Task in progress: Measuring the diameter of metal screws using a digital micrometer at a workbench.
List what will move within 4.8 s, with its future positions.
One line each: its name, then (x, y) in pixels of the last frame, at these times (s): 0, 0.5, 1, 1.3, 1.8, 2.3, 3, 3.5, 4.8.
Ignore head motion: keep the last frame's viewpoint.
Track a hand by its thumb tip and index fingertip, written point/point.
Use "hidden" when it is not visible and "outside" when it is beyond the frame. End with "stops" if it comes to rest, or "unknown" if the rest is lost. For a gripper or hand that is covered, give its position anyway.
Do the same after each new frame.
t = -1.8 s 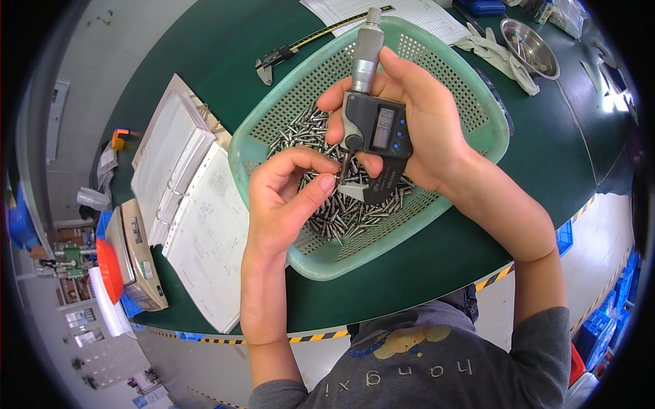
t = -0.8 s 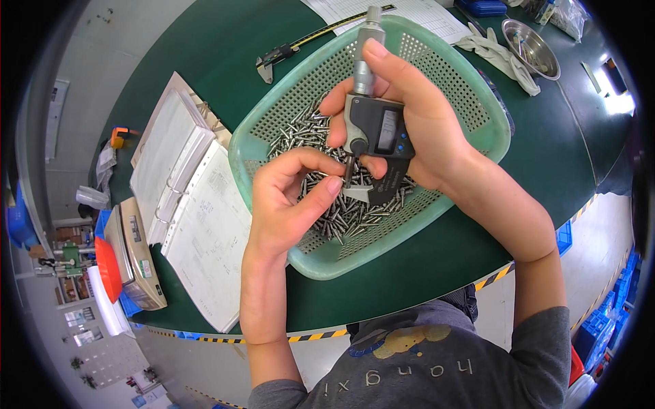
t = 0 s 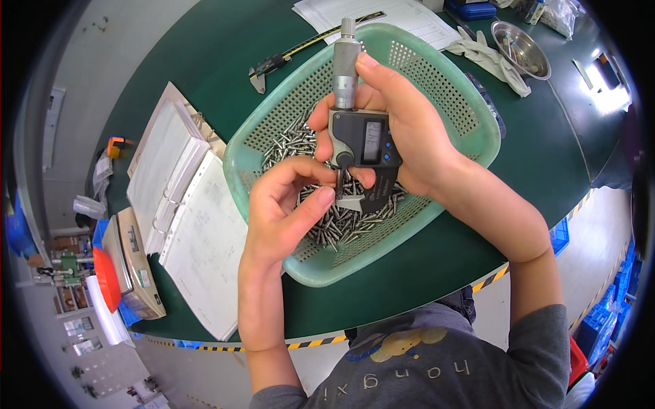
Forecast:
digital micrometer: (355, 136) (364, 119) (362, 121) (364, 120) (362, 121) (367, 119) (365, 123) (361, 127) (361, 127)
small metal screw: hidden hidden hidden hidden hidden (319, 178) (324, 186) stops
left hand: (330, 195)/(328, 177) (313, 178)/(309, 165) (332, 204)/(329, 184) (339, 209)/(341, 190) (340, 207)/(348, 175) (316, 177)/(313, 171) (324, 182)/(321, 175) (320, 187)/(320, 180) (319, 185)/(319, 178)
right hand: (369, 54)/(319, 124) (387, 51)/(327, 101) (383, 53)/(327, 102) (383, 54)/(329, 102) (382, 53)/(327, 102) (391, 52)/(332, 95) (384, 48)/(328, 104) (377, 45)/(323, 107) (378, 48)/(321, 106)

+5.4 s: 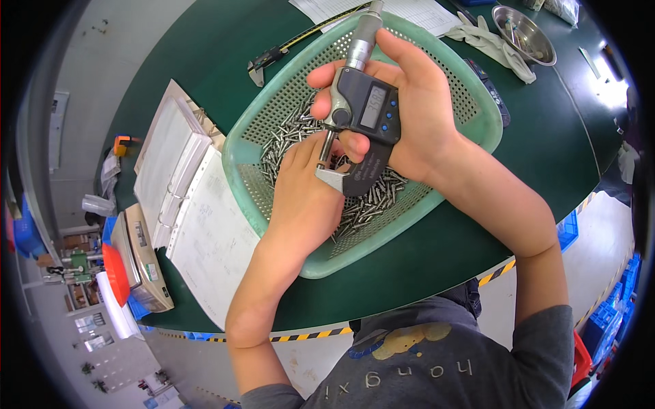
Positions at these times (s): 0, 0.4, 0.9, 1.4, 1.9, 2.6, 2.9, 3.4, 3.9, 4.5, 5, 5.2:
digital micrometer: (359, 102) (359, 104) (358, 111) (356, 118) (351, 122) (355, 108) (355, 107) (358, 114) (355, 118) (353, 121) (350, 126) (347, 129)
small metal screw: hidden (318, 165) (316, 175) (323, 183) (325, 187) hidden hidden hidden hidden hidden hidden hidden
small metal screw: hidden hidden hidden hidden hidden hidden hidden (310, 168) (322, 177) (323, 183) (329, 188) (331, 191)
left hand: (340, 181)/(349, 158) (328, 170)/(318, 166) (307, 175)/(311, 167) (315, 181)/(318, 173) (318, 189)/(317, 176) (334, 176)/(340, 163) (333, 179)/(345, 161) (309, 174)/(312, 156) (317, 179)/(313, 155) (319, 189)/(312, 166) (325, 191)/(319, 174) (328, 193)/(323, 178)
right hand: (387, 37)/(321, 84) (384, 36)/(321, 83) (379, 39)/(317, 93) (376, 44)/(316, 103) (361, 33)/(313, 109) (380, 36)/(317, 89) (379, 36)/(316, 89) (377, 39)/(318, 95) (372, 41)/(315, 99) (365, 57)/(314, 109) (359, 52)/(311, 113) (352, 53)/(311, 119)

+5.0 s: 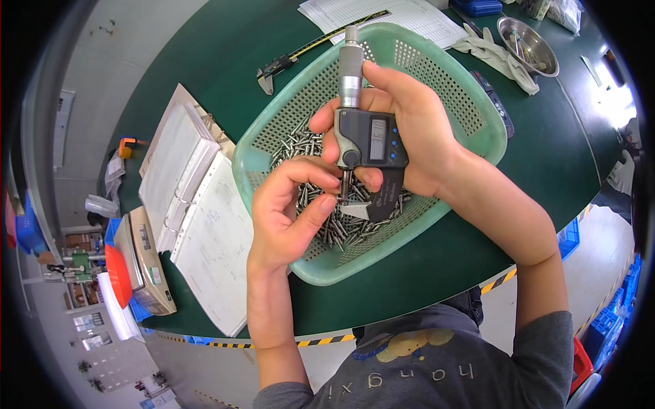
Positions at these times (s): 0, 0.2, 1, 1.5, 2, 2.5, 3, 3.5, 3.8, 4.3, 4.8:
digital micrometer: (360, 138) (358, 141) (363, 121) (369, 113) (369, 123) (367, 129) (363, 135) (364, 134) (363, 134) (365, 128) (370, 113)
small metal screw: (339, 198) (341, 201) (296, 164) hidden hidden hidden hidden hidden hidden hidden hidden
small metal screw: hidden hidden hidden hidden (302, 175) (325, 187) (329, 191) (328, 192) (329, 193) (314, 175) hidden
left hand: (335, 201)/(329, 184) (338, 203)/(333, 188) (310, 173)/(300, 161) (357, 196)/(369, 179) (302, 181)/(302, 172) (311, 188)/(308, 186) (322, 193)/(313, 188) (320, 195)/(313, 188) (321, 197)/(317, 189) (304, 177)/(299, 171) (369, 211)/(377, 196)
right hand: (370, 65)/(323, 124) (363, 66)/(323, 130) (386, 55)/(329, 100) (395, 52)/(337, 94) (393, 51)/(332, 102) (390, 53)/(327, 107) (374, 50)/(329, 117) (385, 55)/(325, 115) (383, 49)/(327, 116) (386, 53)/(325, 107) (401, 51)/(335, 94)

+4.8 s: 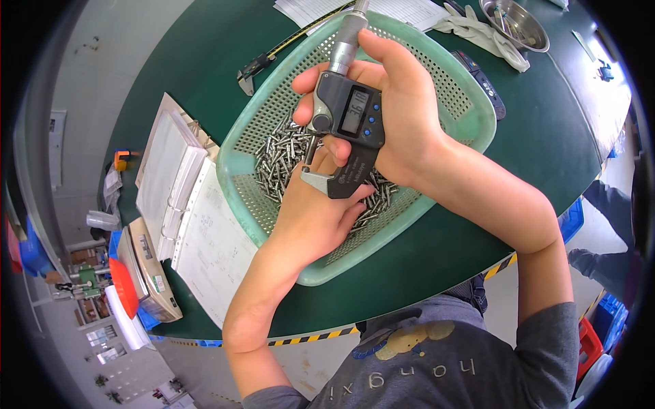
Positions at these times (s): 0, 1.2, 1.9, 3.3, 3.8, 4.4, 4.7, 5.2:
digital micrometer: (343, 105) (340, 120) (333, 130) (337, 115) (343, 115) (338, 121) (313, 122) (305, 122)
left hand: (357, 205)/(364, 189) (297, 188)/(288, 178) (307, 196)/(295, 188) (337, 192)/(334, 170) (307, 188)/(299, 178) (307, 191)/(302, 183) (291, 196)/(283, 188) (280, 194)/(273, 181)
right hand: (370, 35)/(304, 89) (354, 41)/(299, 105) (331, 40)/(298, 116) (352, 42)/(299, 100) (353, 43)/(301, 98) (350, 46)/(298, 104) (318, 53)/(286, 109) (309, 55)/(283, 125)

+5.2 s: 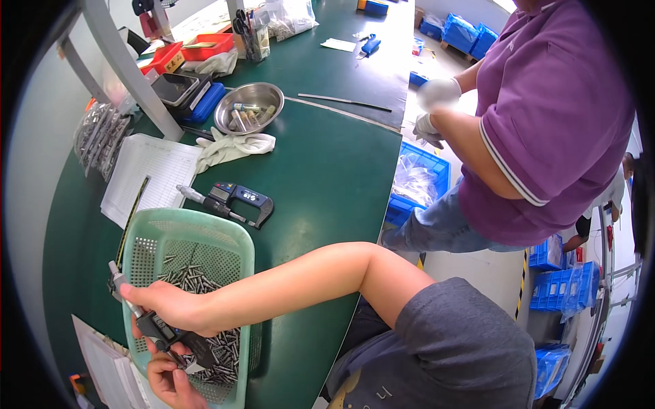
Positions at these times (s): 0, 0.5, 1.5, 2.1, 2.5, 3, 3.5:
digital micrometer: (152, 325) (151, 321) (152, 317) (166, 312) stops
small metal screw: hidden hidden hidden (175, 360) (184, 357) (188, 357) (182, 354)
left hand: (178, 373)/(169, 366) (231, 366)/(219, 340) (159, 358)/(156, 346) (173, 364)/(168, 355) (185, 362)/(178, 354) (190, 361)/(182, 354) (179, 358)/(171, 352)
right hand: (124, 283)/(144, 333) (131, 269)/(135, 319) (132, 268)/(134, 313) (140, 261)/(142, 313) (137, 262)/(141, 313) (128, 268)/(144, 319) (133, 267)/(140, 318)

